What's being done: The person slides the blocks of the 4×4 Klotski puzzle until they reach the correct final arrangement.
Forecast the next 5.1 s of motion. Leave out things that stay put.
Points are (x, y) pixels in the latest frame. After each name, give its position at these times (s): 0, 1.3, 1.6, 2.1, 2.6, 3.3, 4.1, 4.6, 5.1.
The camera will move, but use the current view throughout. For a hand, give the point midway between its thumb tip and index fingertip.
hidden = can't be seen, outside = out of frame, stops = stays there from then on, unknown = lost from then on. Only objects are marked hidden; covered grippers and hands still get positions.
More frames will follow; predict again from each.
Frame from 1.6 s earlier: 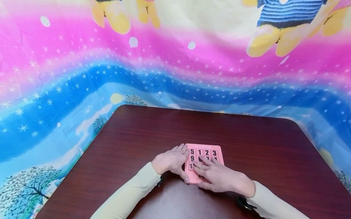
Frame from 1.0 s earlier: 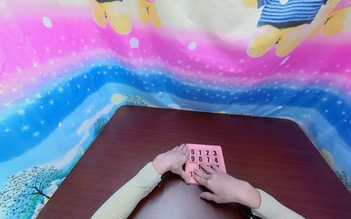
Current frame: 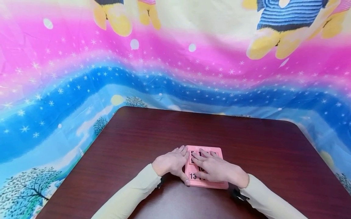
pink number 9 tile: (192, 161) (193, 168) stops
pink number 5 tile: (192, 153) (192, 153) (193, 153) (193, 156) (193, 161) stops
right hand: (195, 167) (198, 164) (197, 161) (195, 165) (197, 168) (201, 163) (196, 162) (212, 163) (208, 164)

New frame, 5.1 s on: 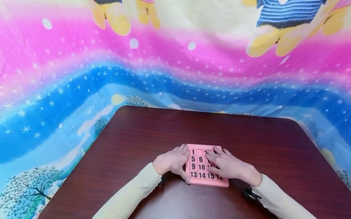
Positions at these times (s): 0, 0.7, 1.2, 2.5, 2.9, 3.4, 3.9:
pink number 4 tile: hidden hidden (216, 161) (217, 160) (217, 160) (215, 154) (216, 153)
right hand: (208, 162) (211, 160) (220, 163) (219, 168) (220, 169) (219, 162) (220, 169)

